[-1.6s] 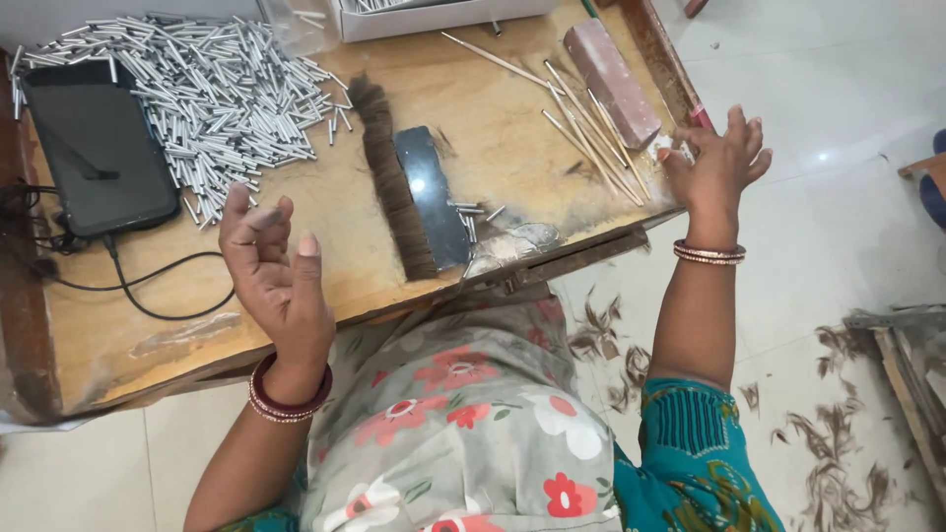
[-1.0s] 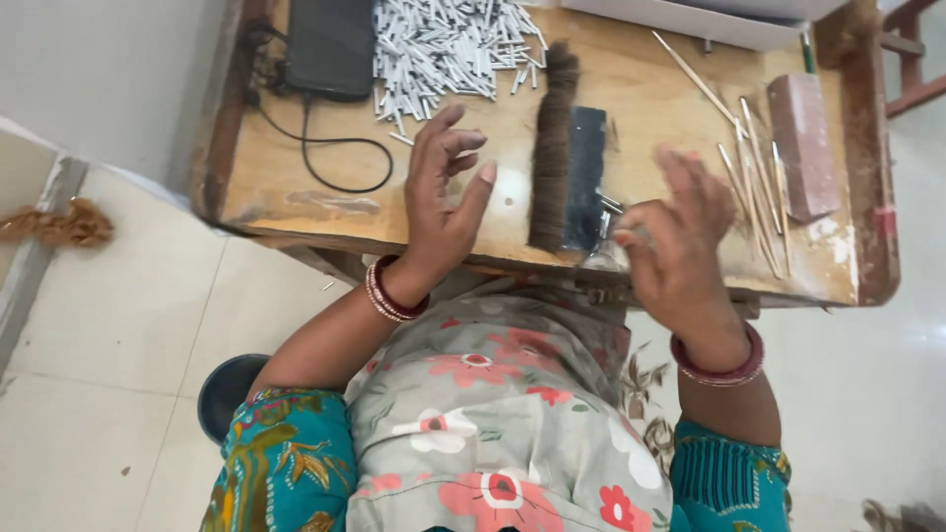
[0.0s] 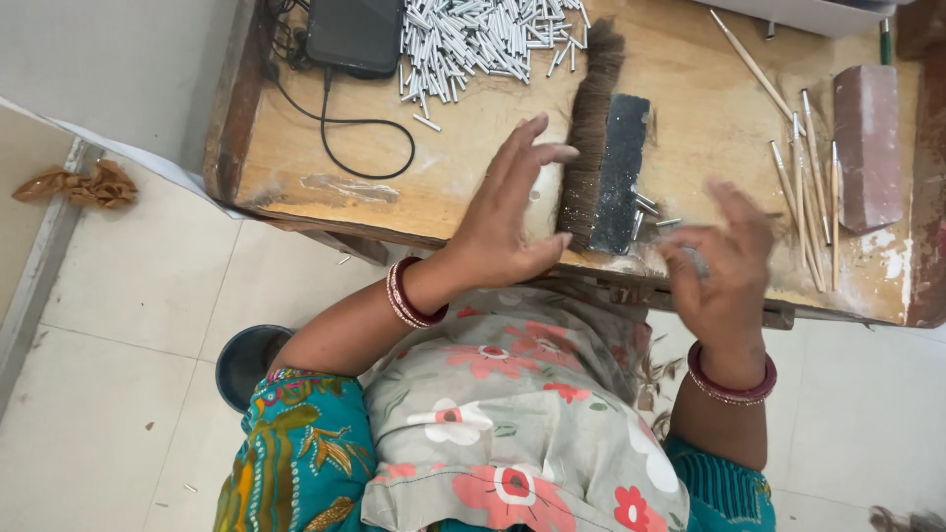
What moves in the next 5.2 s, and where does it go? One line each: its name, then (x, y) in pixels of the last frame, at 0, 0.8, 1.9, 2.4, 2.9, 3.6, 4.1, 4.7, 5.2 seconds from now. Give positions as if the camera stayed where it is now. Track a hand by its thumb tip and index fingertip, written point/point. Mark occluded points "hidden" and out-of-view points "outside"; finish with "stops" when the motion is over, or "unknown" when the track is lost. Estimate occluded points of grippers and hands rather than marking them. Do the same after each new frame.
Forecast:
small silver metal ferrule: hidden hidden hidden hidden hidden hidden (637, 252) (629, 265) (638, 284)
left hand: (562, 235)/(568, 152) (540, 204)/(528, 145) (608, 259)/(595, 260) (568, 221)/(566, 234) (597, 261)/(593, 269) (574, 128)/(578, 110) (619, 238)/(630, 236) (609, 256)/(620, 248) (617, 272)/(623, 269)
right hand: (663, 243)/(672, 239) (582, 231)/(585, 231) (620, 262)/(639, 265) (658, 254)/(670, 243) (612, 258)/(622, 261) (682, 262)/(689, 250) (664, 278)/(664, 263) (601, 289)/(664, 254) (632, 283)/(656, 279)

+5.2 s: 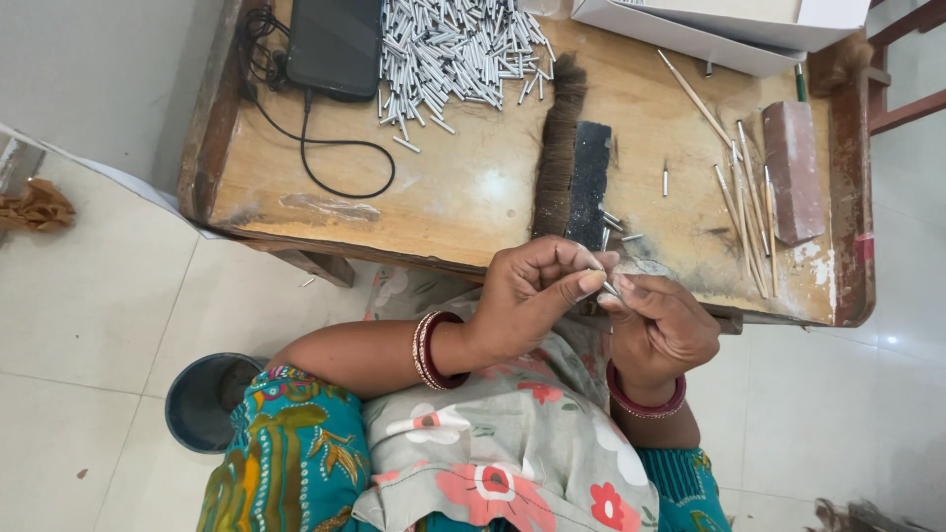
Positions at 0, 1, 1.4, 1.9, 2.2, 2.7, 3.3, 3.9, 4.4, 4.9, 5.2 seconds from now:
small silver metal ferrule: (610, 290) (620, 228) (624, 204) stops
left hand: (591, 280)/(595, 277) (560, 253)/(556, 151) (575, 249)/(555, 165) (533, 250)/(535, 212) (545, 255)/(535, 241) (590, 268)/(574, 269) (567, 258)/(564, 260) (505, 169)/(511, 157) (450, 113)/(454, 97) (606, 236)/(611, 231) (599, 249)/(606, 244)
right hand: (605, 290)/(625, 285) (614, 222)/(637, 199) (583, 256)/(601, 239) (553, 238)/(558, 245) (558, 244)/(566, 240) (600, 272)/(617, 273) (608, 277)/(622, 250) (643, 270)/(648, 267) (638, 256)/(646, 252) (653, 268)/(647, 257) (643, 278)/(645, 266)

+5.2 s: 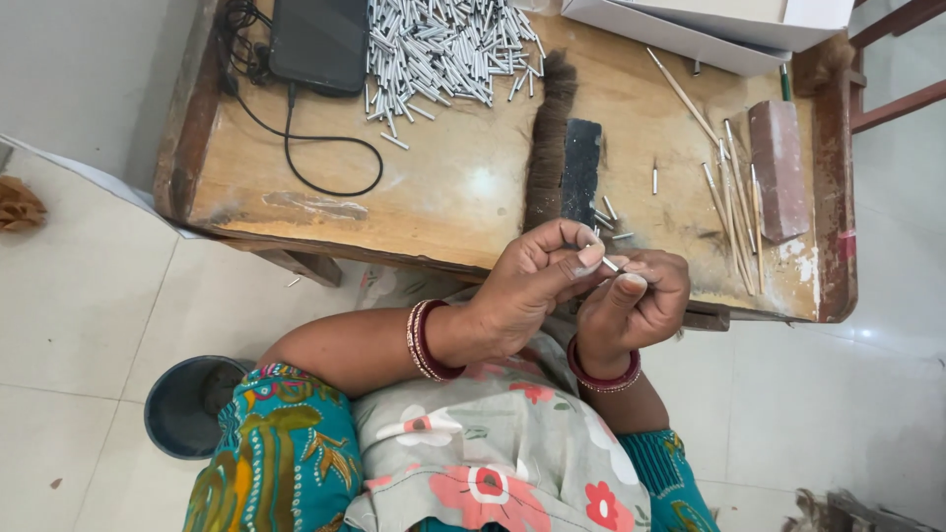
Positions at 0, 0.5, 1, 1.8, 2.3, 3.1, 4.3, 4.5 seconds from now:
small silver metal ferrule: (609, 265) (611, 279) (609, 288) (610, 162) stops
left hand: (588, 253)/(595, 247) (594, 277)/(600, 269) (586, 281)/(592, 276) (543, 270)/(555, 172) (499, 222)/(467, 149) (537, 256)/(531, 245) (572, 277)/(565, 282) (574, 260)/(564, 268)
right hand: (631, 282)/(633, 269) (609, 280)/(625, 282) (605, 291)/(631, 287) (576, 261)/(596, 222) (555, 265)/(564, 255) (573, 244)/(582, 241) (570, 286)/(584, 269) (586, 267)/(595, 267)

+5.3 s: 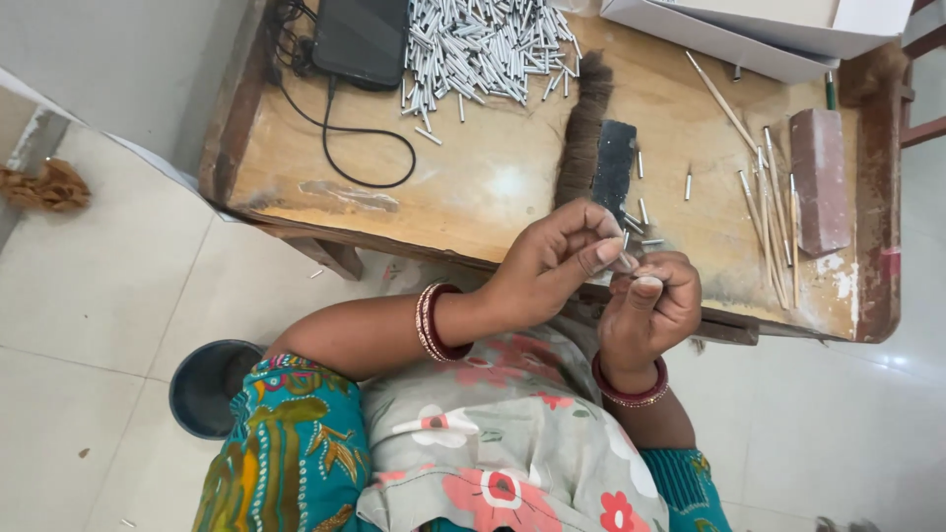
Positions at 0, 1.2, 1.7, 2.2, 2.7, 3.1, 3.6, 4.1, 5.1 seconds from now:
small silver metal ferrule: (625, 260) (617, 286) (615, 291) (670, 180) stops
left hand: (616, 255)/(621, 247) (596, 281)/(601, 279) (593, 286)/(602, 284) (573, 264)/(576, 167) (519, 225)/(506, 163) (545, 266)/(541, 253) (576, 268)/(566, 240) (583, 285)/(575, 284) (481, 99)/(483, 93)
right hand: (639, 285)/(638, 273) (626, 291)/(640, 294) (620, 283)/(631, 288) (586, 267)/(609, 244) (551, 256)/(558, 253) (563, 254)/(568, 258) (609, 280)/(626, 282) (622, 282)/(618, 285) (657, 281)/(663, 276)

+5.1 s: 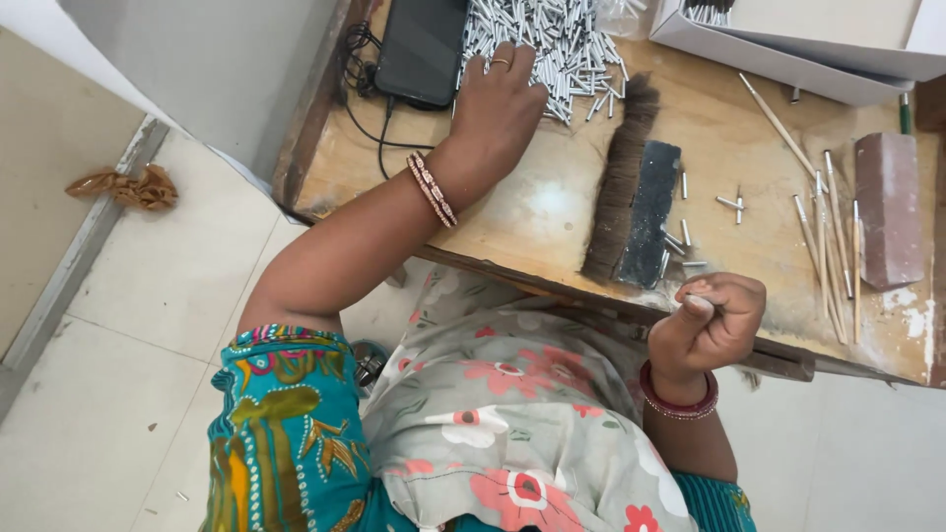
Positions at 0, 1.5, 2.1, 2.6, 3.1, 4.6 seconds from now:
dark flat rectangular plate: (650, 214) (650, 214) (650, 214) (648, 201) stops
small silver metal ferrule: hidden (660, 299) (658, 306) (728, 223) stops
left hand: (527, 107)/(529, 101) (635, 293)/(641, 289) (634, 300)/(644, 295) (592, 278)/(625, 181) (575, 232)/(553, 156) (631, 294)/(620, 290)
right hand: (697, 297)/(703, 292) (675, 310)/(688, 317) (658, 303)/(673, 307) (637, 272)/(665, 244) (605, 278)/(617, 267) (639, 296)/(648, 293)

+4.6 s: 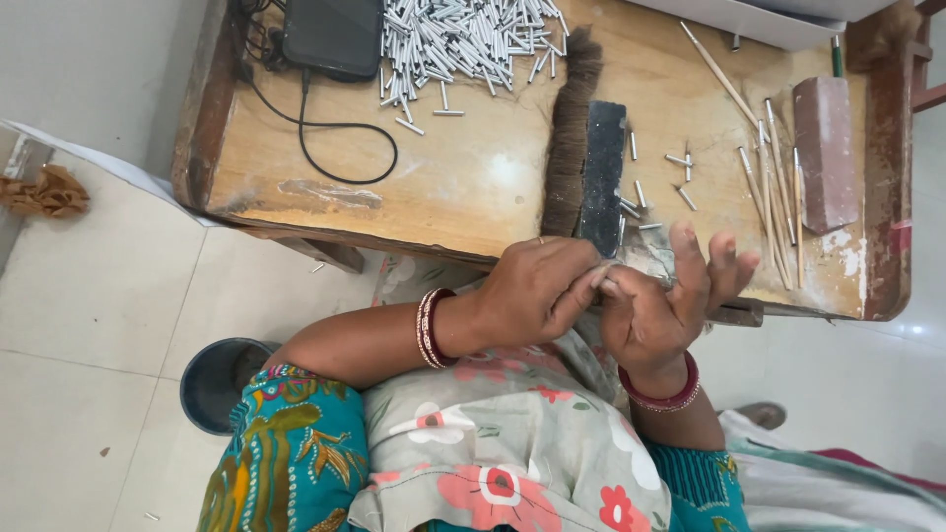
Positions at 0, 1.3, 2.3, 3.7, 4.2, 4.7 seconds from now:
small silver metal ferrule: hidden hidden (633, 278) (622, 290) (659, 207) (666, 165)
left hand: (596, 277)/(585, 274) (561, 190)/(576, 172) (614, 275)/(620, 267) (608, 283)/(614, 283) (580, 247)/(586, 191) (601, 251)/(572, 169)
right hand: (605, 276)/(615, 272) (658, 270)/(662, 262) (625, 279)/(649, 289) (622, 282)/(635, 290) (659, 225)/(675, 222) (599, 255)/(616, 235)

